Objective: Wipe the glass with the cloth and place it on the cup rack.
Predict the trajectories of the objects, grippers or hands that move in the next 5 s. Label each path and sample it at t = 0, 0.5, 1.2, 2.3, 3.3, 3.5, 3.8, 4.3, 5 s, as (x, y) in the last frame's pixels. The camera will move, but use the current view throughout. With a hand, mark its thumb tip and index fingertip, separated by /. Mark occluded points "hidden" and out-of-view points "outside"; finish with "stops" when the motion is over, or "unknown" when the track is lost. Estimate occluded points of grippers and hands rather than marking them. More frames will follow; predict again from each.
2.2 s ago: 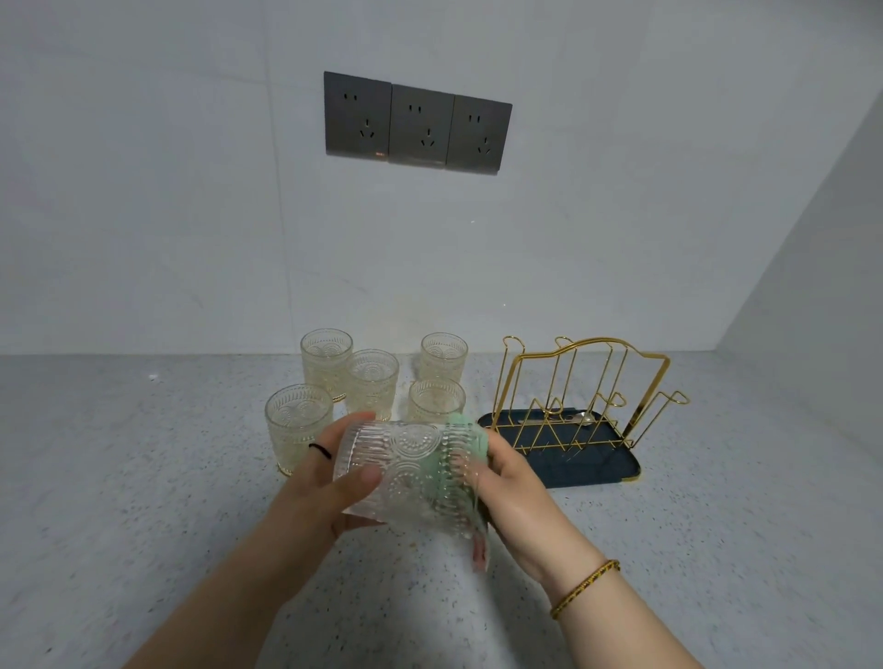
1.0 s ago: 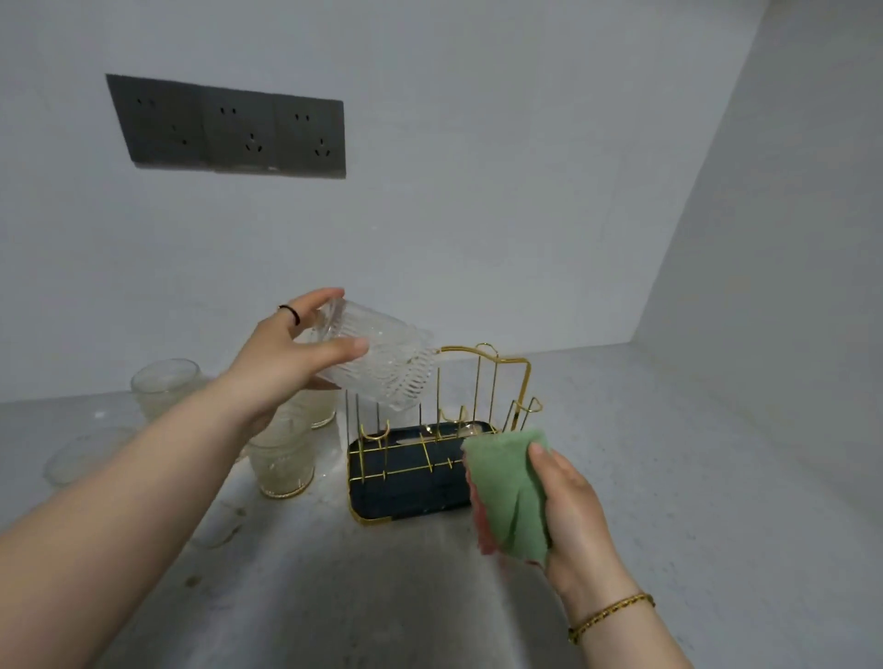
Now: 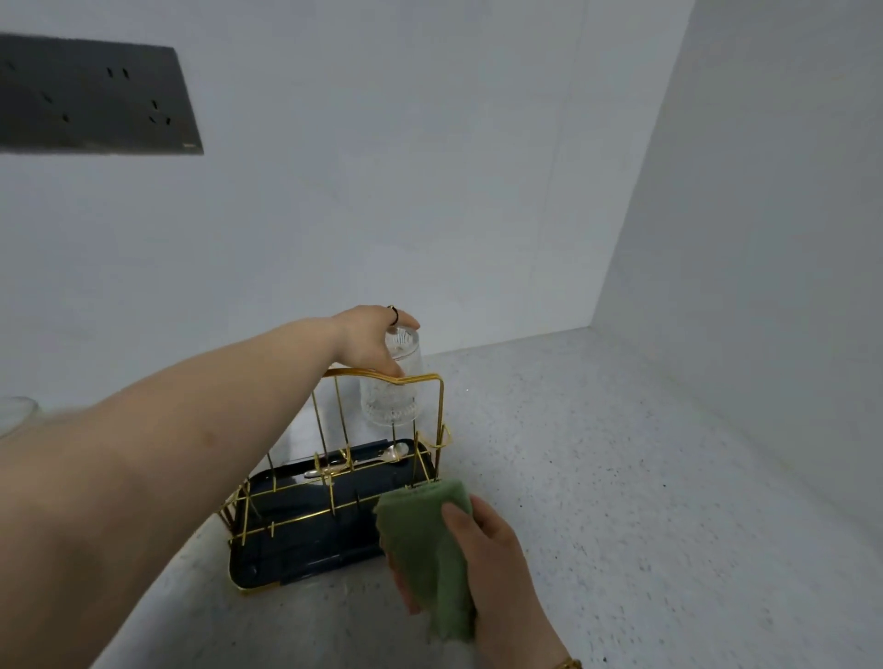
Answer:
clear embossed drinking glass: (134, 513) (134, 513) (134, 513) (125, 500) outside outside outside outside outside
green and pink cloth: (428, 555) (430, 551) (371, 570) (133, 627) outside outside outside outside outside
left hand: (408, 374)/(415, 320) (413, 393)/(424, 339) (280, 305)/(293, 288) (141, 537)/(113, 492) outside outside unknown
right hand: (440, 500)/(425, 498) (440, 501)/(424, 500) (379, 517)/(364, 513) (170, 569)/(137, 563) outside outside outside outside outside

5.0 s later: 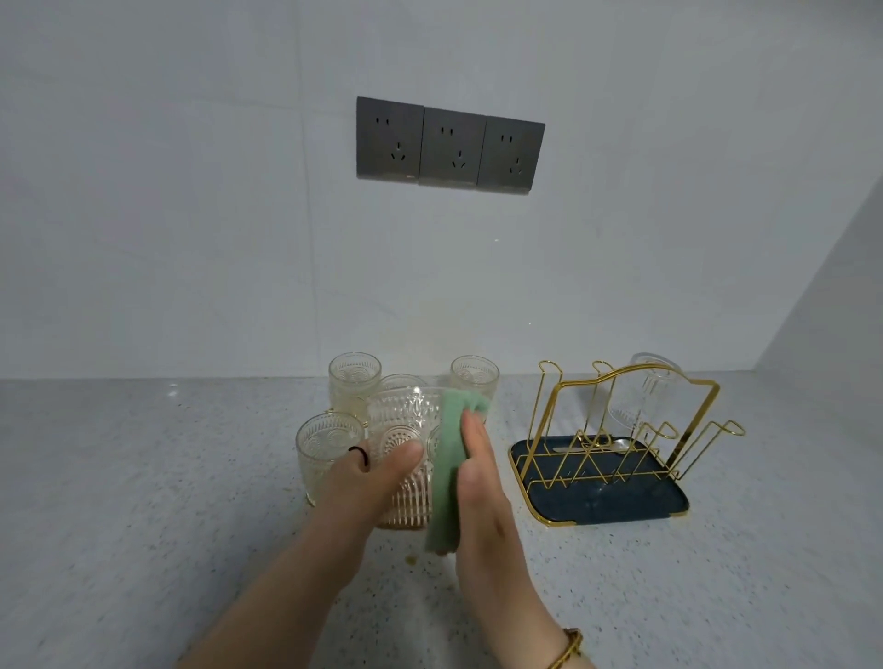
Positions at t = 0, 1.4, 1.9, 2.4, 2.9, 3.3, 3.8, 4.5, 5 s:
clear embossed drinking glass: (408, 458) (399, 443) (402, 442) (419, 445) (402, 439) (403, 449) (407, 447) (397, 441) (399, 448)
green and pink cloth: (451, 466) (432, 442) (454, 441) (468, 436) (451, 437) (451, 436) (459, 435) (444, 435) (444, 422)
left hand: (441, 439)/(416, 447) (421, 424)/(407, 414) (419, 420)/(409, 414) (440, 418)/(410, 400) (422, 419)/(411, 407) (428, 421)/(409, 424) (425, 426)/(415, 420) (410, 419)/(416, 420) (405, 435)/(421, 422)
right hand: (460, 447)/(452, 392) (412, 465)/(440, 384) (436, 440)/(435, 379) (445, 420)/(445, 375) (445, 411)/(425, 378) (438, 417)/(437, 365) (449, 422)/(433, 372) (430, 429)/(438, 368) (433, 408)/(439, 358)

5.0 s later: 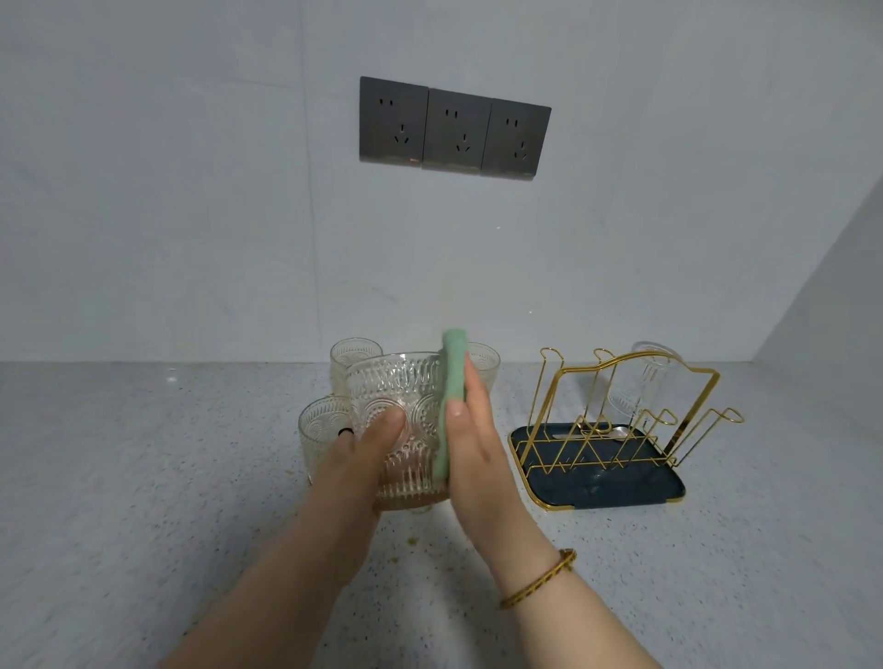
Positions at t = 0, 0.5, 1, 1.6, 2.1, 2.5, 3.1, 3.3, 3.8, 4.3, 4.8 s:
clear embossed drinking glass: (403, 430) (411, 432) (414, 430) (408, 435) (403, 436) (399, 422) (407, 431) (401, 423) (404, 431) (423, 434) (405, 421)
green and pink cloth: (450, 403) (460, 418) (466, 421) (445, 431) (442, 409) (448, 438) (437, 412) (448, 408) (461, 432) (465, 432) (445, 441)
left hand: (412, 415)/(426, 405) (433, 416)/(425, 407) (420, 395)/(417, 398) (432, 404)/(446, 421) (424, 408)/(460, 425) (404, 391)/(449, 412) (414, 412)/(468, 419) (402, 402)/(453, 400) (417, 408)/(458, 402) (421, 392)/(446, 407) (409, 411)/(462, 411)
right hand: (439, 389)/(445, 340) (457, 389)/(424, 362) (458, 400)/(435, 357) (433, 439)/(453, 377) (429, 393)/(434, 344) (427, 435)/(442, 363) (410, 438)/(412, 367) (432, 407)/(425, 344) (443, 432)/(431, 363) (425, 460)/(453, 367) (405, 476)/(439, 384)

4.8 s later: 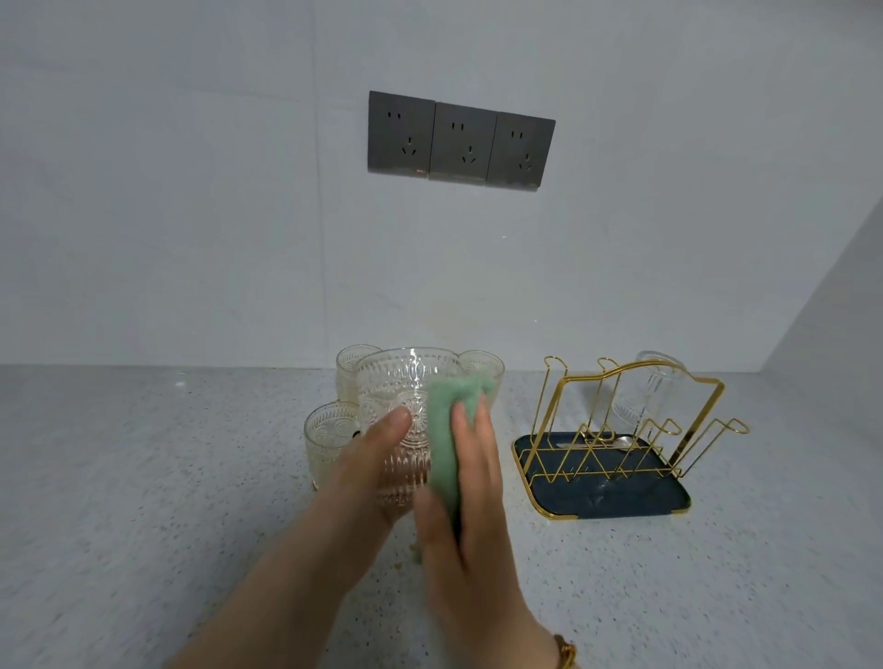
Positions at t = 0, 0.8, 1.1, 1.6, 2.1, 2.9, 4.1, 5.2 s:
clear embossed drinking glass: (407, 426) (429, 509) (410, 482) (419, 494) (414, 495) (402, 510) stops
green and pink cloth: (446, 446) (482, 485) (457, 483) (433, 507) (419, 508) (380, 543) stops
left hand: (411, 417)/(463, 417) (421, 490)/(459, 487) (383, 486)/(400, 466) (390, 478)/(413, 454) (397, 445)/(418, 452) (386, 467)/(406, 468) (385, 474)/(407, 484) (373, 476)/(407, 485)
right hand: (406, 479)/(441, 390) (438, 461)/(456, 467) (444, 490)/(422, 472) (430, 531)/(412, 513) (378, 525)/(398, 532) (378, 546)/(353, 516) (386, 550)/(405, 550) (386, 556)/(395, 569)

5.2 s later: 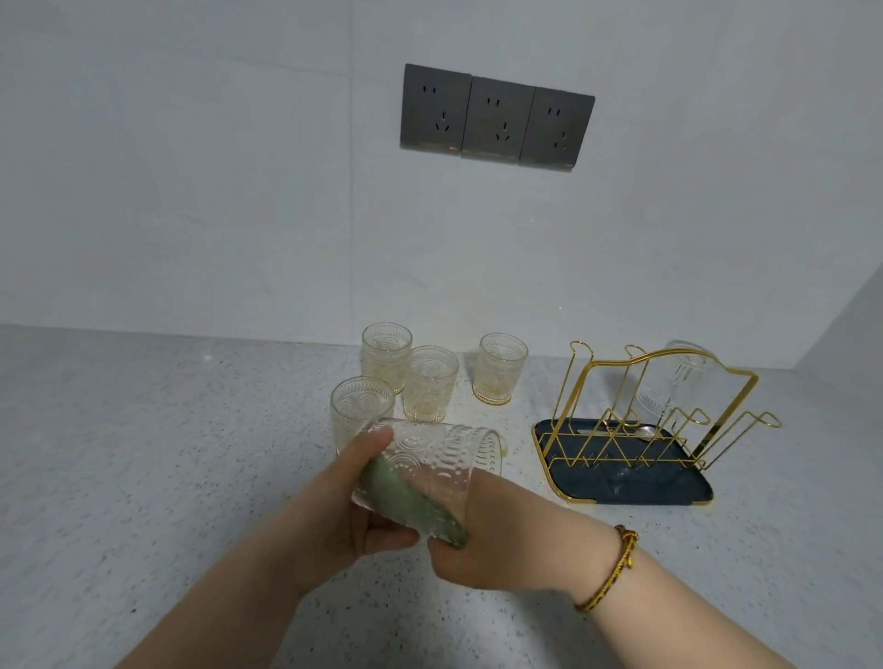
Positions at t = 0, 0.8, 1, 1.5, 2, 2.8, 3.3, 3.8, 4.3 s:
clear embossed drinking glass: (428, 480) (424, 498) (405, 529) (402, 451) (407, 402) (407, 443) (432, 480) (430, 484) (419, 477)
green and pink cloth: (407, 502) (429, 509) (431, 522) (494, 404) (448, 497) (478, 461) (458, 427) (455, 439) (453, 429)
left hand: (402, 444)/(433, 456) (415, 474)/(438, 495) (384, 547)/(424, 531) (388, 490)/(430, 433) (455, 447)/(416, 392) (455, 511)/(418, 435) (454, 537)/(427, 441) (448, 559)/(428, 436) (393, 435)/(418, 455)
right hand: (412, 520)/(422, 532) (441, 536)/(411, 519) (427, 551)/(404, 516) (494, 384)/(481, 369) (473, 466)/(405, 421) (474, 437)/(432, 424) (482, 357)/(443, 380) (437, 421)/(429, 406) (436, 414)/(428, 399)

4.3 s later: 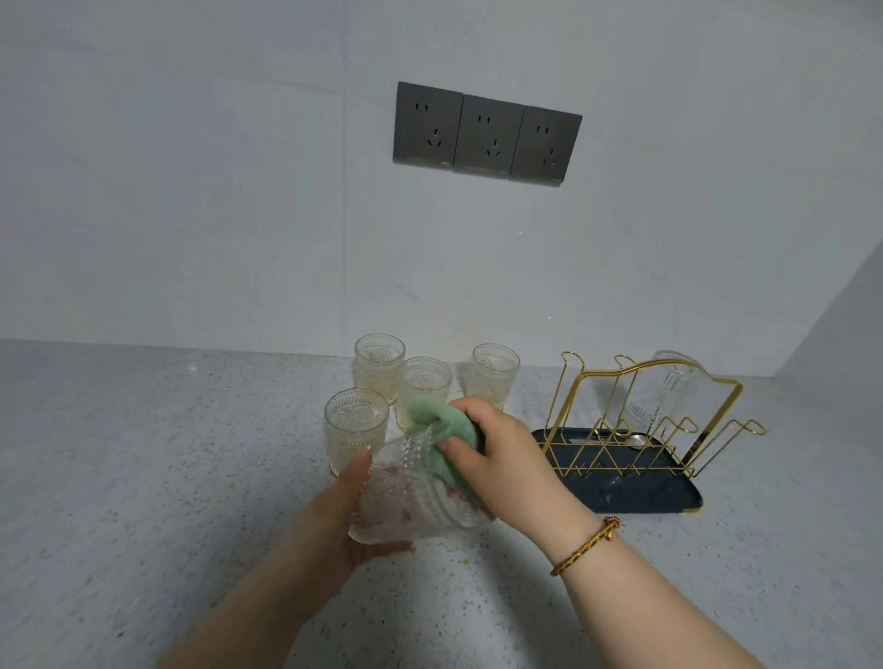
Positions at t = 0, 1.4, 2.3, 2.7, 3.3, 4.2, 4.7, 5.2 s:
clear embossed drinking glass: (417, 490) (416, 503) (420, 504) (431, 503) (539, 451) (642, 340) (613, 389) (613, 383)
green and pink cloth: (450, 441) (447, 453) (452, 448) (479, 493) (659, 500) (760, 474) (728, 460) (717, 464)
left hand: (391, 448)/(415, 468) (374, 465)/(430, 480) (375, 465)/(437, 496) (430, 496)/(409, 453) (560, 455)/(514, 381) (672, 341)/(651, 290) (634, 390)/(634, 348) (630, 340)/(628, 323)
right hand: (434, 427)/(425, 411) (439, 448)/(425, 428) (440, 450)/(423, 430) (467, 465)/(457, 457) (684, 456)/(639, 450) (775, 438)/(753, 443) (735, 431)/(750, 434) (713, 443)/(716, 436)

